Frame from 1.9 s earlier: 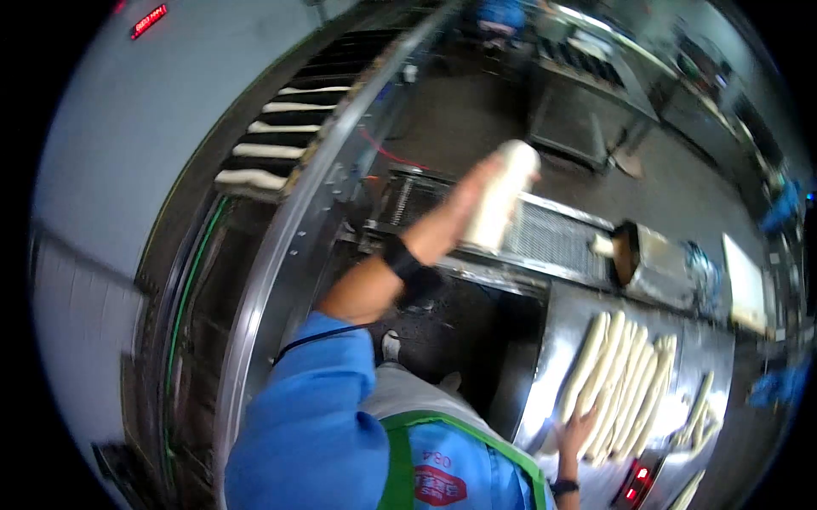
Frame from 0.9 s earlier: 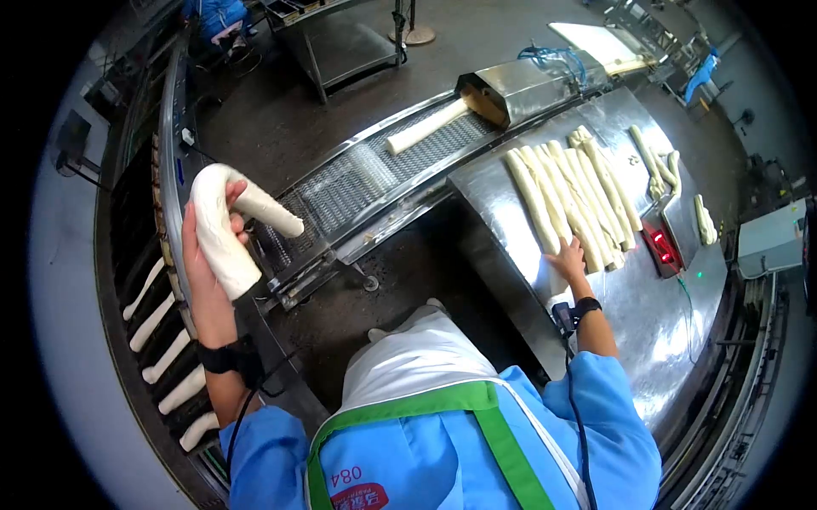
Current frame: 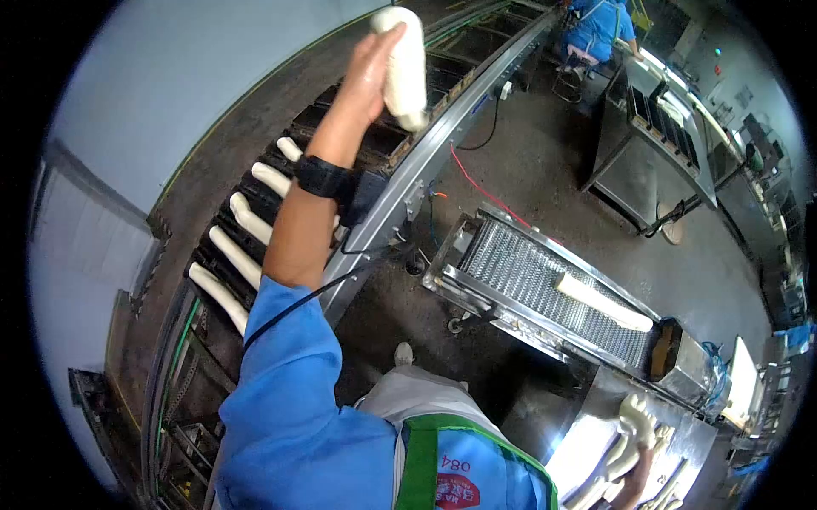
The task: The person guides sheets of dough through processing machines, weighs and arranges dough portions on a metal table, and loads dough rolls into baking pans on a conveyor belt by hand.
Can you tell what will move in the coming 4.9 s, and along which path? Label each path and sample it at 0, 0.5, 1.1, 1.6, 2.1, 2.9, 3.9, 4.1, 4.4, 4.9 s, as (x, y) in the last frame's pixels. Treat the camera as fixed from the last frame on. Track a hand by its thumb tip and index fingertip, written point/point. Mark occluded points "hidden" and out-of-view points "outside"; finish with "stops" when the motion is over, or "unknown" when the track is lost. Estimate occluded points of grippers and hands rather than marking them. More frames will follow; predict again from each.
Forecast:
long dough roll: (403, 61) (320, 146) (300, 158) (300, 158) (300, 158) (300, 158) (300, 158) (300, 158) (300, 158) hidden
long dough roll: (619, 444) (528, 149) (335, 146) (325, 161) (326, 173) (254, 235) (254, 235) (254, 235) (254, 235) hidden
long dough roll: (640, 433) (539, 127) (346, 123) (346, 123) (346, 123) (346, 123) (346, 123) (346, 123) (346, 123) hidden
long dough roll: (603, 303) (603, 303) (603, 303) (539, 245) (434, 55) (311, 184) (311, 184) (311, 184) (311, 184) hidden
long dough roll: hidden hidden hidden hidden hidden (594, 271) (330, 107) (307, 159) stops
left hand: (403, 33)/(414, 37) (360, 149)/(353, 149) (322, 166)/(317, 155) (335, 163)/(329, 162) (350, 176)/(344, 172) (331, 187)/(325, 198) (339, 234)/(324, 213) (322, 226)/(312, 212) (321, 195)/(323, 184) (505, 270)/(519, 249)
right hand: (639, 442)/(633, 438) (589, 144)/(575, 145) (485, 202)/(484, 186) (552, 238)/(554, 229) (420, 44)/(416, 47) (617, 293)/(619, 276) (327, 110)/(339, 106) (346, 126)/(358, 114) (439, 214)/(441, 212) (538, 359)/(543, 357)

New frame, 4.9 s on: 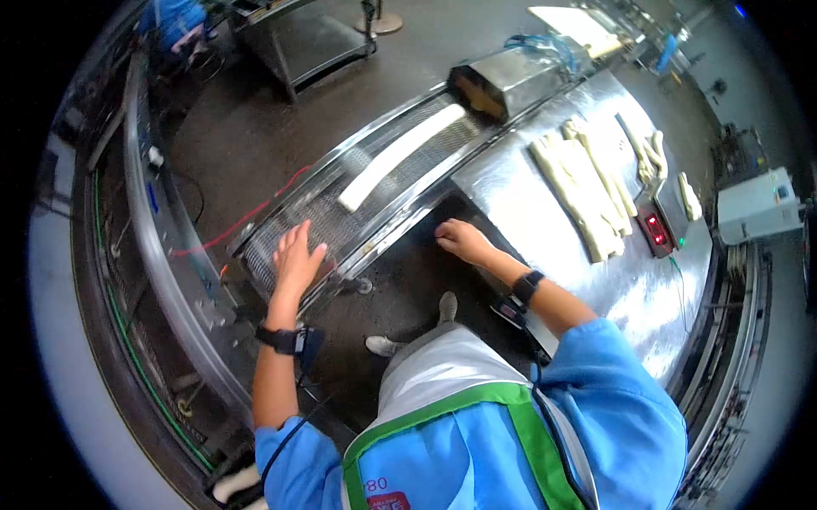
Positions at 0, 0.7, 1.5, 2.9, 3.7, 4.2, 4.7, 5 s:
long dough roll: (400, 152) (430, 164) (568, 188) stops
long dough roll: hidden (613, 174) (606, 171) (637, 164) (640, 150) stops
long dough roll: hidden (504, 110) (504, 110) (387, 159) (340, 196) (344, 223) (282, 269) (257, 287)
long dough roll: hidden hidden hidden (416, 132) (416, 132) (416, 132) (411, 143) (396, 148)
left hand: (322, 250)/(305, 223) (427, 161)/(418, 161) (531, 188)/(523, 181) (352, 198)/(343, 166) (312, 230)/(299, 221) (336, 224)/(333, 216) (277, 279)/(269, 263) (252, 294)/(245, 275)
right hand: (440, 242)/(441, 235) (587, 233)/(593, 216) (591, 152)/(596, 149) (656, 159)/(652, 155) (600, 203)/(604, 197) (548, 160)/(548, 150) (434, 125)/(425, 117) (429, 133)/(417, 119)

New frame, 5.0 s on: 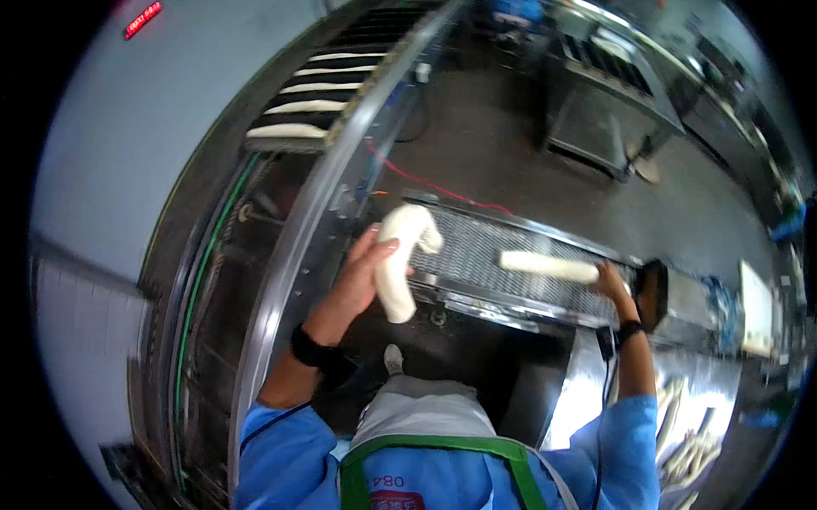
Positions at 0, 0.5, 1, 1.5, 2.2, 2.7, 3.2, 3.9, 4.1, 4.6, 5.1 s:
long dough roll: (401, 240) (537, 298) (594, 390) (579, 426) stops
long dough roll: (562, 268) (621, 326) (599, 398) (591, 431) stops
long dough roll: hidden hidden (662, 347) (662, 347) (668, 353) (668, 491) (670, 504) outside (669, 506) (670, 498) (628, 452)
long dough roll: hidden hidden hidden hidden hidden hidden (704, 433) (704, 433) (704, 433) (612, 288) (694, 385)
left hand: (395, 240)/(402, 225) (547, 294)/(553, 283) (596, 409)/(596, 384) (605, 370)/(606, 366) (652, 345)/(666, 331) (678, 493)/(685, 480) (626, 435)/(627, 432) (608, 389)/(606, 384) (584, 366)/(588, 360) (553, 278)/(560, 256) (662, 357)/(666, 347)
right hand: (590, 283)/(594, 266) (628, 342)/(634, 332) (559, 448)/(590, 435) (564, 475)/(587, 460) (622, 403)/(663, 387) (628, 487)/(658, 486) outside outside (667, 501)/(674, 505) (679, 506)/(678, 495) (620, 489)/(640, 478)

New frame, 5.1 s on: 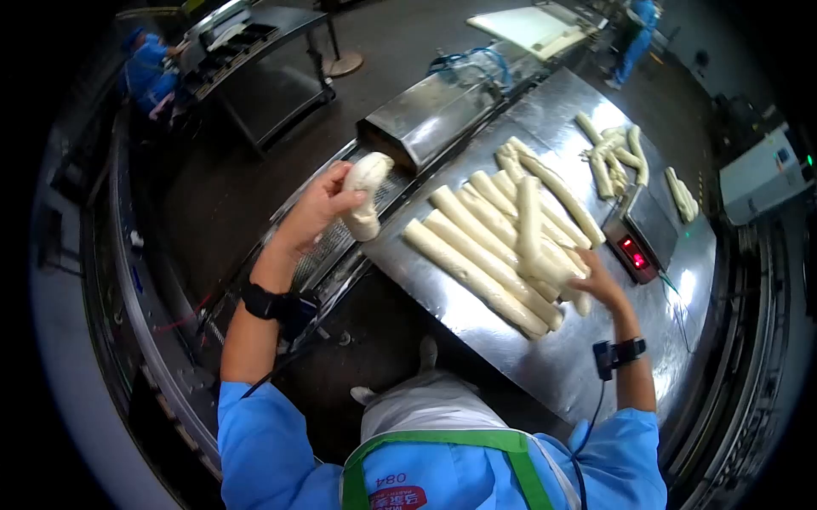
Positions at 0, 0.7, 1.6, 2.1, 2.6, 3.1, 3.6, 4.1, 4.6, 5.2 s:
long dough roll: (536, 245) (537, 219) stops
long dough roll: (365, 189) (631, 149) (615, 145) hidden hidden hidden hidden hidden hidden hidden
long dough roll: hidden (392, 167) (382, 185) (576, 124) (628, 150) hidden hidden hidden hidden hidden
long dough roll: hidden hidden hidden hidden hidden (366, 172) (365, 174) (364, 193) (394, 145) (473, 233)
left hand: (367, 195)/(371, 180) (458, 248)/(459, 229) (376, 199)/(377, 186) (423, 217)/(426, 199) (395, 243)/(397, 230) (365, 218)/(351, 196) (360, 187)/(355, 164) (354, 188)/(363, 186) (376, 143)/(421, 149) (470, 225)/(484, 228)
right hand: (573, 275)/(578, 244) (638, 154)/(648, 137) (442, 230)/(439, 184) (583, 131)/(586, 110) (581, 197)/(586, 180) (529, 295)/(532, 263) (536, 297)/(540, 261) (560, 228)/(563, 215) (433, 204)/(428, 170) (507, 213)/(511, 177)

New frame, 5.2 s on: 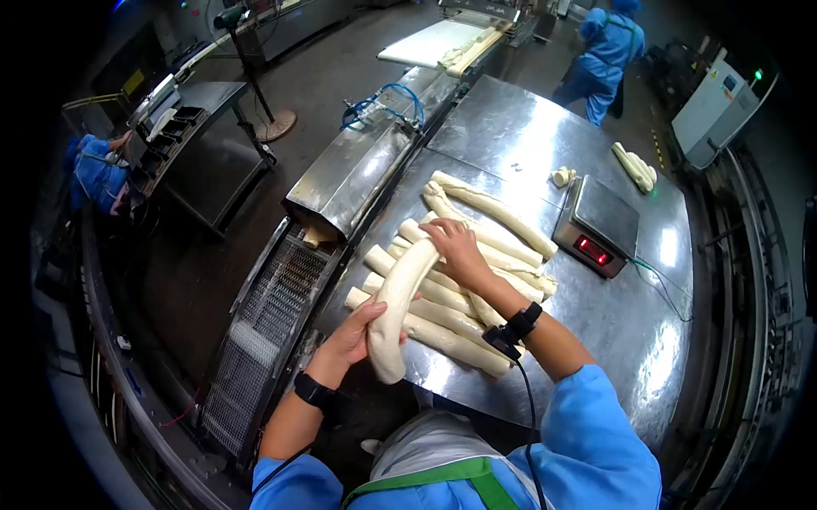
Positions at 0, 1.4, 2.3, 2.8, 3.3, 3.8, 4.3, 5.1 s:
long dough roll: (396, 300) (334, 356) (430, 308) (430, 308) hidden hidden hidden hidden
long dough roll: hidden (245, 359) (268, 308) (252, 355) (429, 265) (453, 281) (444, 279) (447, 274)
long dough roll: hidden hidden (300, 251) (300, 251) (300, 251) (287, 274) (362, 287) (430, 293)
left hand: (380, 302)/(405, 292) (325, 384)/(329, 343) (258, 359)/(244, 341) (250, 367)/(251, 357) (323, 299)/(319, 283) (273, 316)/(265, 294) (364, 335)/(367, 301) (359, 275)/(351, 265)
right hand: (433, 264)/(426, 228) (396, 413)/(396, 348) (488, 344)/(491, 310) (418, 367)/(425, 340) (456, 323)/(462, 292) (452, 333)/(449, 317) (397, 280)/(394, 274) (493, 329)/(480, 300)

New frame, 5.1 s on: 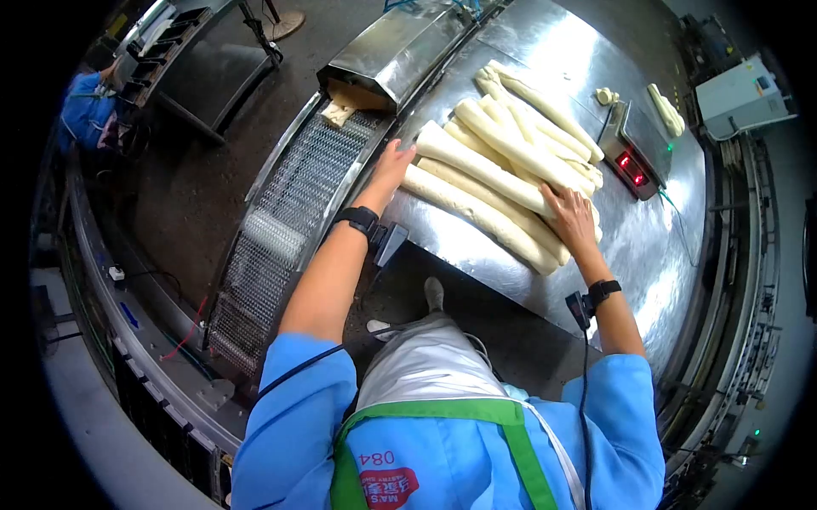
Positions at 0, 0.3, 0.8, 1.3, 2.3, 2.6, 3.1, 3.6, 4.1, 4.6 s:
ragged dough scrap: (338, 112) (338, 112) (333, 127) (367, 180) (591, 43) stops
ragged dough strip: hidden hidden hidden hidden hidden (344, 110) (319, 130) (279, 136) (557, 9) (608, 46)
left hand: (413, 149)/(399, 140) (423, 136)/(419, 132) (327, 143)/(323, 134) (371, 187)/(373, 169) (354, 222)/(357, 213) (363, 229)/(365, 222) (289, 265)/(293, 253) (278, 246)/(283, 236) (318, 237)/(322, 229) (375, 222)/(377, 213)
right hand: (553, 219)/(546, 187) (540, 235)/(542, 204) (505, 206)/(504, 174) (370, 169)/(366, 153) (560, 64)/(553, 55) (477, 151)/(472, 144) (344, 131)/(333, 117) (306, 134)/(312, 116) outside (591, 121)/(585, 114)

